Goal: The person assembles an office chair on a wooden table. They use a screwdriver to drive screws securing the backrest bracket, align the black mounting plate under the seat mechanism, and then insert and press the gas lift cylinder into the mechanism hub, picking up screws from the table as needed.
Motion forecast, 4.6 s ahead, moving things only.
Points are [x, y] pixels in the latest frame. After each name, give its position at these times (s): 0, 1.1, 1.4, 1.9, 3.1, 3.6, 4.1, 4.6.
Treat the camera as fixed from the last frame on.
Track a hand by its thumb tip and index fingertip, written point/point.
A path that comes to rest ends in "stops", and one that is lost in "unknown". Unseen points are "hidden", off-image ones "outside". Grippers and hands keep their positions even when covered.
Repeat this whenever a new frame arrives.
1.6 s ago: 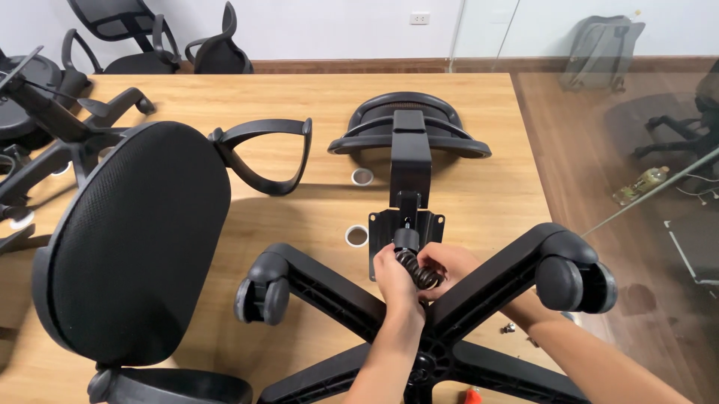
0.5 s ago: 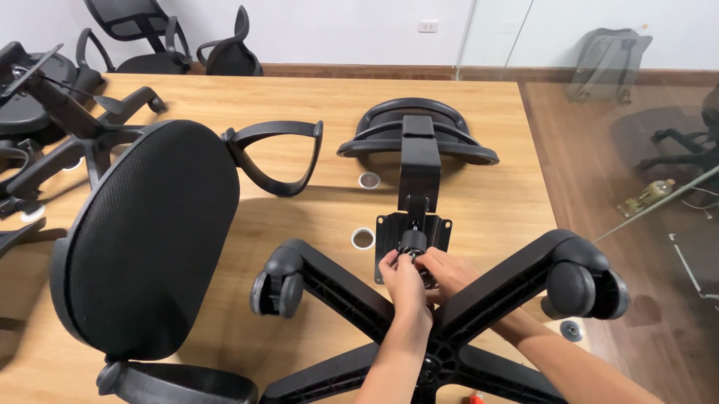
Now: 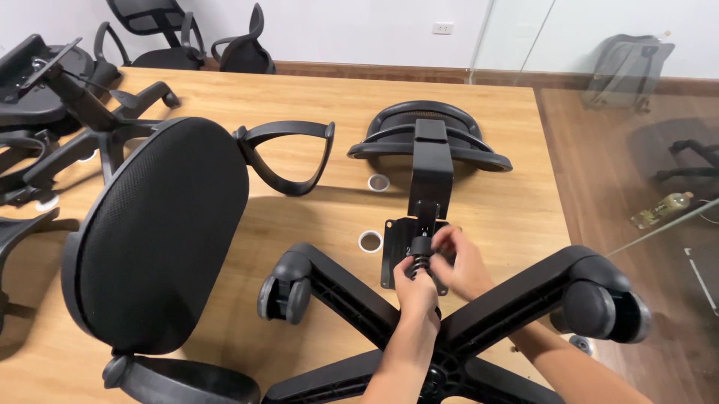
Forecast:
metal coil spring: [420, 265] [420, 263] [420, 261] [425, 251] [428, 247] [424, 248] stops
round black spring washer: [581, 343] hidden hidden hidden hidden hidden [603, 360] hidden
left hand: [423, 263]/[415, 257] [419, 271]/[407, 272] [416, 269]/[418, 277] [420, 261]/[430, 264] [418, 258]/[428, 254] [406, 260]/[425, 257] stops
right hand: [427, 266]/[432, 244] [433, 228]/[429, 231] [433, 230]/[429, 233] [437, 230]/[431, 232] [568, 309]/[568, 292] [573, 327]/[578, 305] [548, 317]/[543, 304] [491, 296]/[483, 293]

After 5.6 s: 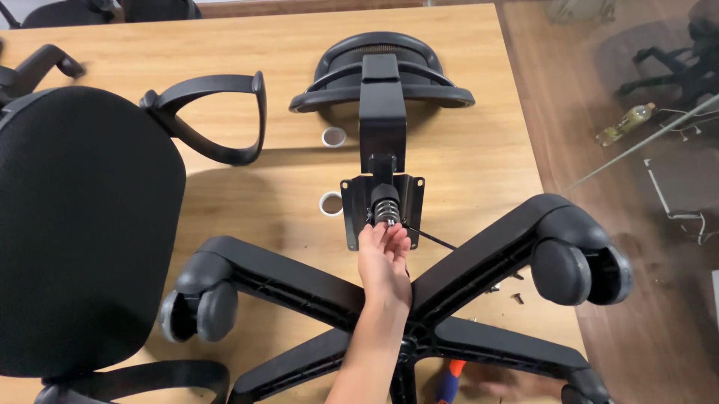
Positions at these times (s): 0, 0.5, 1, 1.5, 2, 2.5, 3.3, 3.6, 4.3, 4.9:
round black spring washer: hidden [507, 378] [487, 298] [462, 203] [397, 219] stops
left hand: [367, 226]/[389, 221] [369, 225]/[390, 219] [381, 220]/[395, 217] [383, 215]/[395, 214] [375, 217]/[392, 209] [381, 219]/[395, 211] [389, 224]/[385, 221] [386, 228]/[380, 223] [389, 225]/[386, 221] [392, 222]/[388, 221]
right hand: [497, 374]/[498, 361] [500, 373]/[498, 354] [487, 397]/[483, 389] [465, 202]/[461, 188] [400, 215]/[394, 205] [400, 213]/[397, 205] [415, 203]/[407, 198] [427, 174]/[422, 173] [391, 167]/[384, 161] [392, 171]/[386, 174]

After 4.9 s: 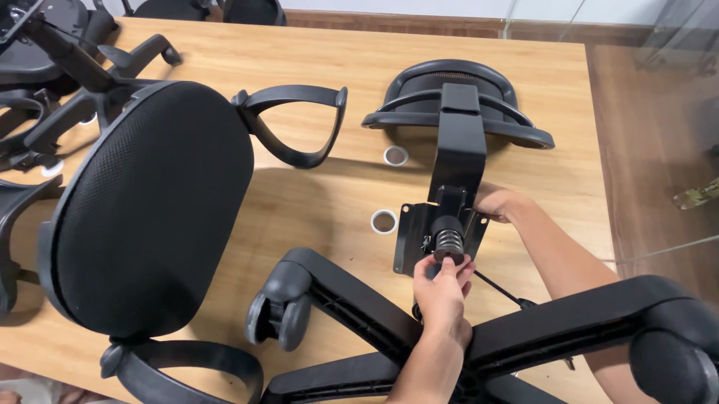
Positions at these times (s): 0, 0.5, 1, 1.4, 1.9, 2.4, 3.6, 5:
metal coil spring: [448, 242] [448, 241] [448, 241] [448, 240] [448, 242] [449, 244] [441, 256] [446, 256]
left hand: [446, 259]/[441, 257] [451, 254]/[441, 254] [444, 255]/[440, 253] [442, 259]/[439, 253] [439, 250]/[441, 254] [454, 267]/[441, 258] [425, 254]/[422, 234] [429, 280]/[420, 243]
right hand: [450, 201]/[443, 203] [447, 203]/[441, 200] [449, 205]/[443, 198] [449, 206]/[442, 198] [450, 202]/[447, 203] [450, 201]/[446, 207] [449, 232]/[441, 203] [447, 219]/[444, 205]

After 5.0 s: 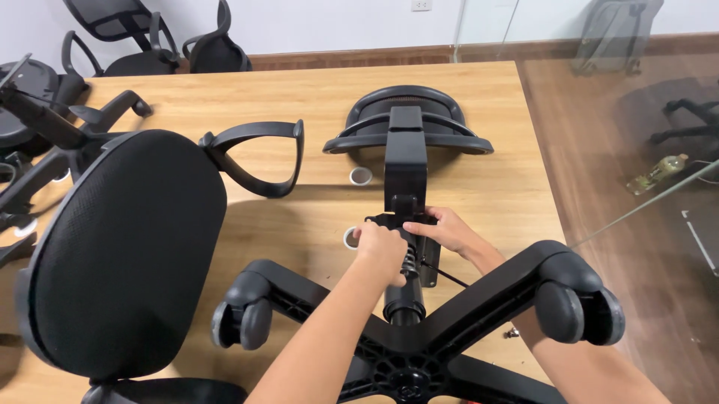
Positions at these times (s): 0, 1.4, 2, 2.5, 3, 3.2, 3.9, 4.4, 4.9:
metal coil spring: [409, 260] [404, 274] [404, 274] [404, 274] [404, 274] [404, 274] [404, 274] [404, 274] [404, 259]
black cylindrical tension knob: hidden hidden hidden hidden hidden [545, 258] [444, 314] [439, 310] [441, 302]
left hand: [397, 285]/[386, 252] [419, 215]/[407, 209] [421, 223]/[408, 219] [423, 223]/[409, 217] [419, 223]/[405, 217] [421, 224]/[407, 217] [422, 224]/[409, 219] [420, 222]/[407, 218] [419, 232]/[411, 220]
right hand: [407, 227]/[406, 215] [410, 233]/[411, 222] [414, 234]/[412, 225] [478, 216]/[477, 207] [563, 301]/[552, 292] [538, 262]/[538, 254] [433, 306]/[406, 304] [428, 308]/[400, 297] [435, 288]/[405, 278]

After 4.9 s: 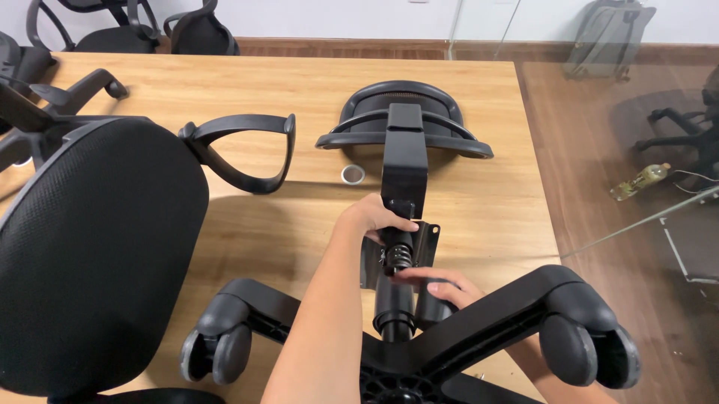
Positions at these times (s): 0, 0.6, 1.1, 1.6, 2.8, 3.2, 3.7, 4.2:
black cylindrical tension knob: [436, 303] [433, 296] [434, 295] [430, 295] [400, 269] [400, 269] [404, 271] [405, 265]
left hand: [414, 230]/[406, 218] [411, 229]/[403, 206] [413, 226]/[404, 202] [413, 228]/[405, 219] stops
right hand: [431, 288]/[400, 278] [426, 280]/[393, 267] [422, 279]/[398, 270] [410, 285]/[393, 272] [405, 250]/[396, 267] [409, 246]/[393, 265] [426, 252]/[398, 270] [426, 256]/[403, 268]

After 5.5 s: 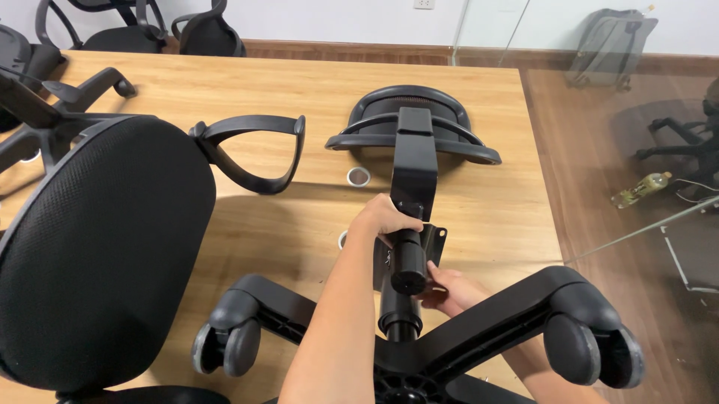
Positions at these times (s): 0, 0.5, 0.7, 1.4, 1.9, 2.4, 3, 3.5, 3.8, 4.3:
right hand: [433, 265]/[417, 275] [424, 265]/[421, 269] [432, 271]/[421, 271] [434, 257]/[417, 267] [429, 278]/[417, 260] [425, 266]/[414, 259] [428, 262]/[414, 254] [422, 259]/[406, 261] [416, 253]/[405, 263] [417, 248]/[405, 262]

